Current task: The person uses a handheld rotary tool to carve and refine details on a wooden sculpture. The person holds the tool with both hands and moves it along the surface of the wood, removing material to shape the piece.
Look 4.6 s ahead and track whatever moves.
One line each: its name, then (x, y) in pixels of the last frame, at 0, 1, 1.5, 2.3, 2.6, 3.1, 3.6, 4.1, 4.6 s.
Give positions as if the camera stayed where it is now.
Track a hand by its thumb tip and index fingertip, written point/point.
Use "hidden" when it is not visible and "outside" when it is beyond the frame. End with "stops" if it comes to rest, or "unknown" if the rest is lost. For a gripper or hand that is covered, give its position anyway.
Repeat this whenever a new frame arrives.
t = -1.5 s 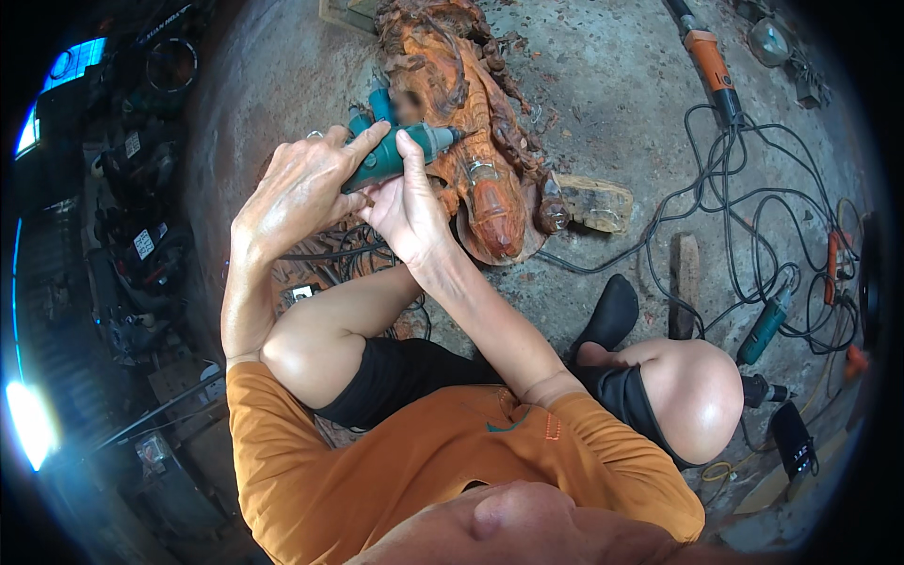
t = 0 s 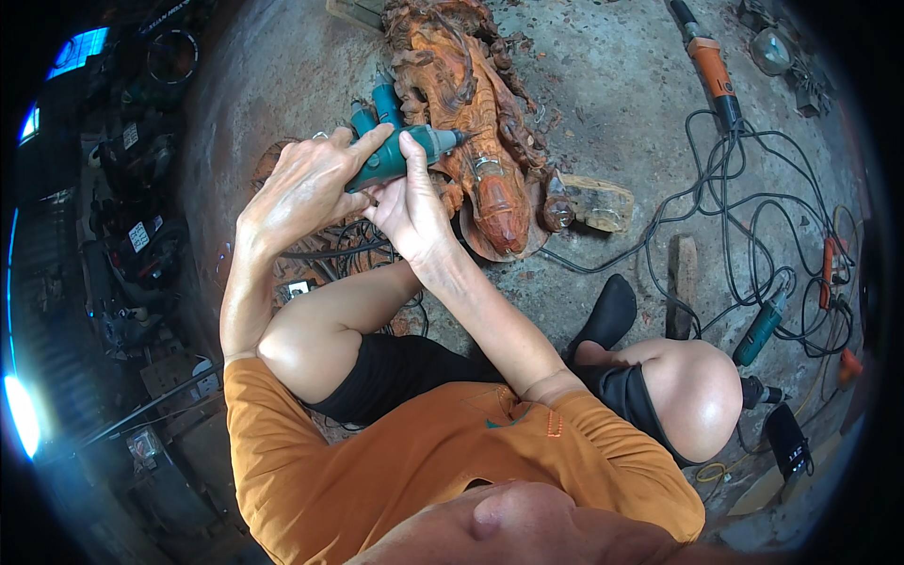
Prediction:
teal rotary carving tool: (397, 155) (381, 163) (386, 169) (390, 173) (390, 171) (390, 171) (388, 168) (388, 172) (396, 165)
left hand: (358, 196)/(384, 125) (345, 204)/(369, 133) (348, 221)/(376, 140) (348, 213)/(377, 143) (349, 212)/(377, 141) (350, 212)/(379, 140) (352, 211)/(378, 139) (347, 212)/(378, 142) (354, 207)/(385, 137)
right hand: (413, 131)/(370, 138) (395, 142)/(358, 148) (402, 147)/(364, 149) (407, 150)/(367, 155) (407, 148)/(367, 153) (406, 150)/(368, 152) (404, 150)/(366, 151) (403, 151)/(366, 153) (414, 143)/(375, 146)

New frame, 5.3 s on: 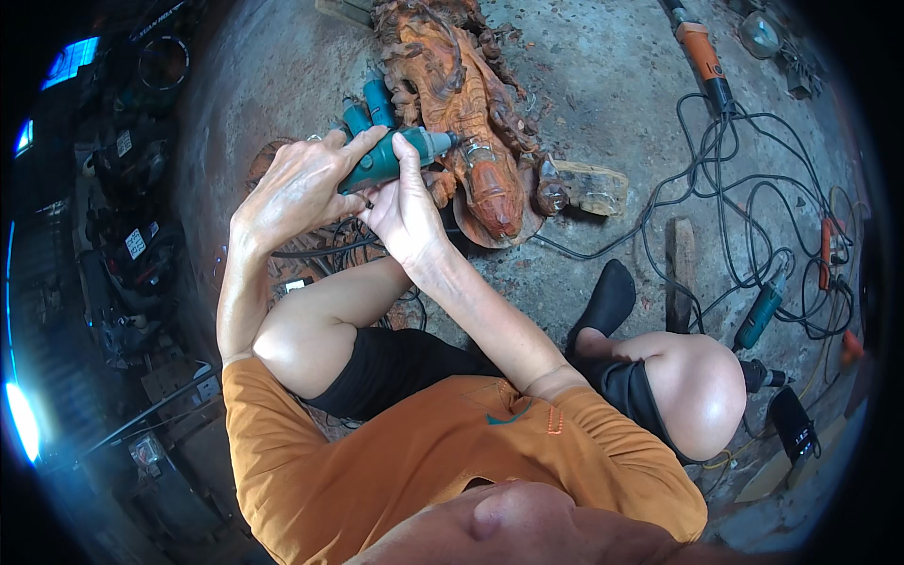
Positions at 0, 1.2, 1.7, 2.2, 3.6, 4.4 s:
teal rotary carving tool: (390, 157) (397, 152) (399, 150) (400, 154) (404, 155) (412, 155)
left hand: (349, 200)/(377, 126) (356, 193)/(387, 121) (361, 190)/(388, 118) (360, 198)/(390, 124) (364, 197)/(397, 121) (370, 191)/(404, 122)
right hand: (404, 133)/(364, 138) (414, 127)/(370, 136) (419, 123)/(373, 130) (419, 130)/(376, 135) (424, 130)/(380, 134) (434, 131)/(386, 130)

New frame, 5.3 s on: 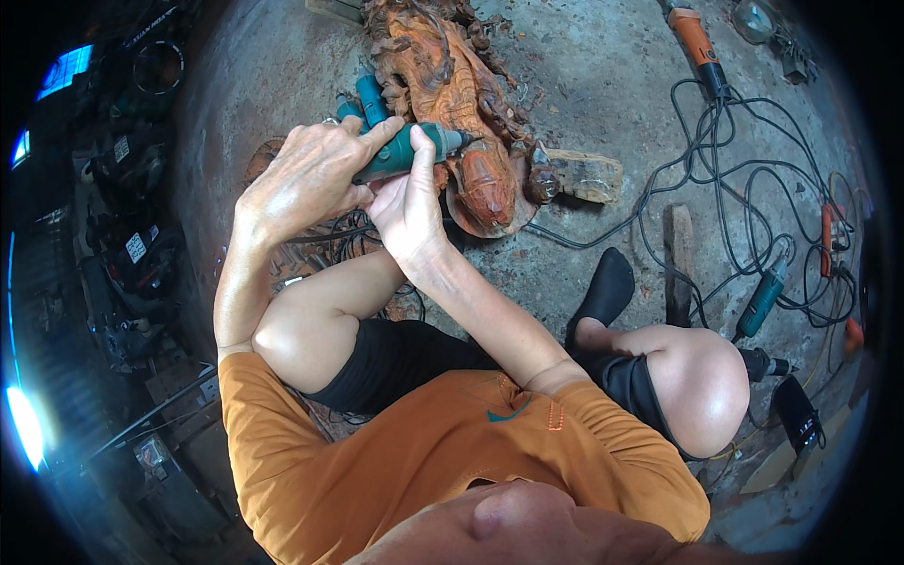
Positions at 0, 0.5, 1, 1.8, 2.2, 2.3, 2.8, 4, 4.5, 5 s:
teal rotary carving tool: (403, 150) (410, 150) (405, 149) (411, 146) (413, 146) (413, 146) (405, 149) (413, 144) (419, 143) (425, 142)
left hand: (359, 189)/(395, 116) (367, 179)/(407, 117) (360, 187)/(395, 116) (362, 182)/(410, 113) (367, 175)/(415, 114) (366, 174)/(414, 113) (356, 176)/(403, 113) (364, 173)/(416, 108) (365, 167)/(424, 105) (363, 157)/(433, 104)

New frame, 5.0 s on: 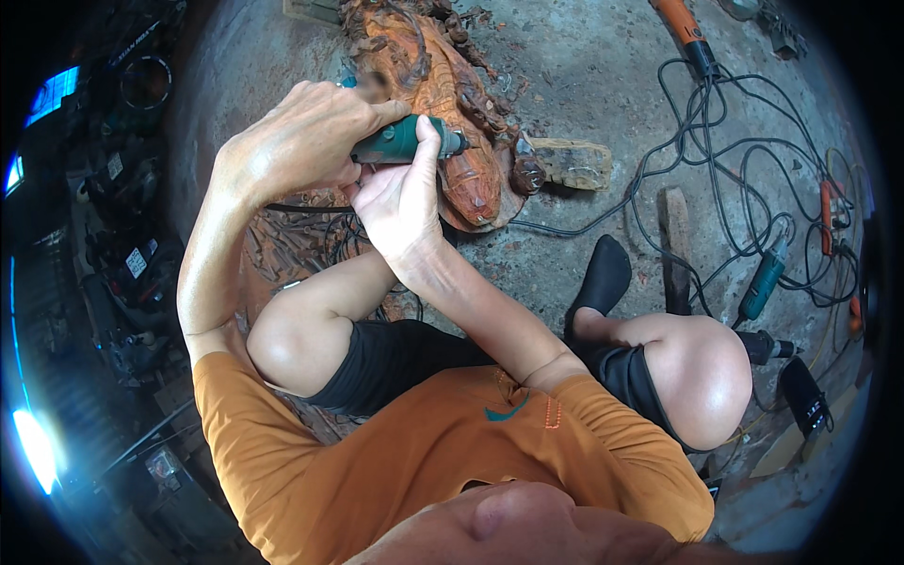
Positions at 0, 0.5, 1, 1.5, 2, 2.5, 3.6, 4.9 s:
teal rotary carving tool: (404, 141) (410, 141) (413, 143) (394, 141) (352, 170) (338, 186) (339, 190) (540, 133)
left hand: (342, 161)/(408, 102) (342, 164)/(412, 100) (342, 169)/(417, 104) (334, 179)/(398, 102) (303, 215)/(341, 138) (303, 233)/(328, 160) (304, 235)/(320, 166) (353, 315)/(348, 258)
right hand: (433, 117)/(374, 116) (439, 119)/(378, 114) (444, 122)/(382, 115) (425, 116)/(363, 116) (369, 143)/(324, 152) (346, 164)/(317, 173) (324, 185)/(315, 191) (531, 178)/(538, 131)

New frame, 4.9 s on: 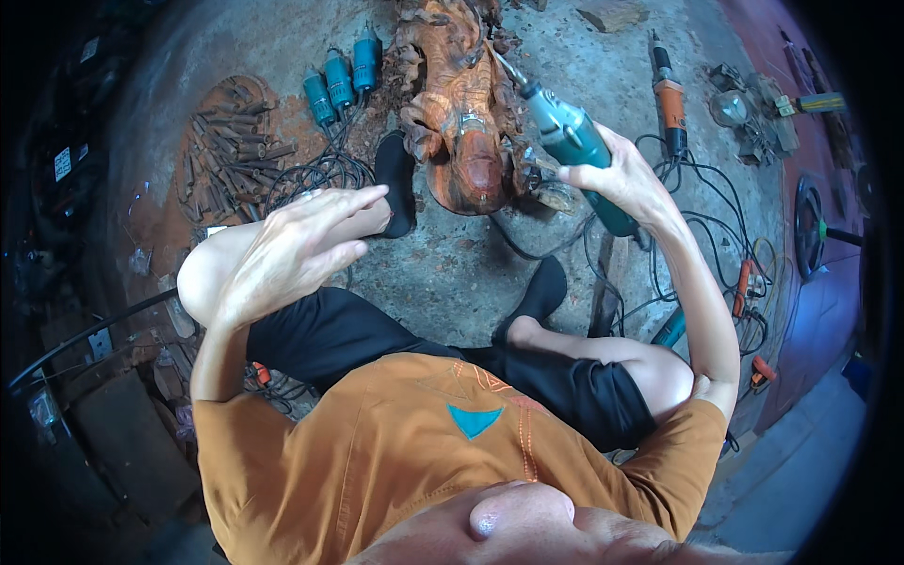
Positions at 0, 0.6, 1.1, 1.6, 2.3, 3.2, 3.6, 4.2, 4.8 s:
teal rotary carving tool: (576, 147) (569, 171) (581, 159) (577, 151) (575, 150) (583, 156) (585, 157) (586, 151) (598, 160)
left hand: (352, 246)/(376, 182) (302, 166)/(342, 98) (295, 165)/(336, 104) (282, 169)/(315, 112) (274, 172)/(308, 114) (260, 176)/(300, 111) (267, 188)/(304, 126) (593, 248)/(598, 223) (618, 168)/(629, 163)
right hand: (566, 175)/(567, 146) (594, 191)/(589, 151) (606, 178)/(585, 130) (606, 174)/(575, 121) (601, 172)/(570, 121) (608, 178)/(582, 126) (608, 178)/(582, 127) (610, 169)/(591, 122) (628, 180)/(615, 140)

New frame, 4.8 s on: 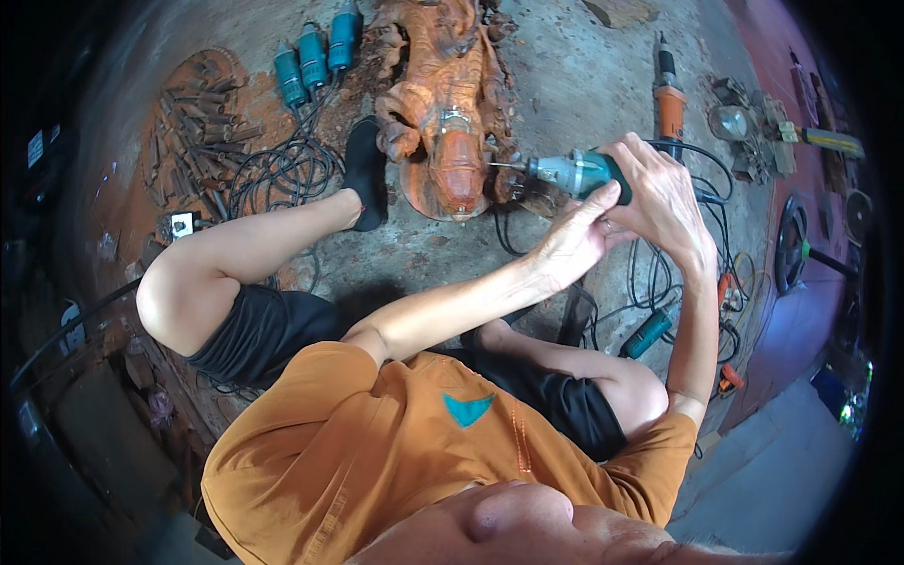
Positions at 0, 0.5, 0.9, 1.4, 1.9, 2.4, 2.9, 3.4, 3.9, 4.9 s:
teal rotary carving tool: (590, 174) (592, 174) (580, 171) (572, 170) stops
left hand: (613, 187)/(624, 179) (612, 183)/(624, 174) (593, 175)/(608, 167) stops
right hand: (621, 198)/(613, 155) (633, 201)/(618, 151) (617, 196)/(601, 148) (606, 193)/(589, 146) stops

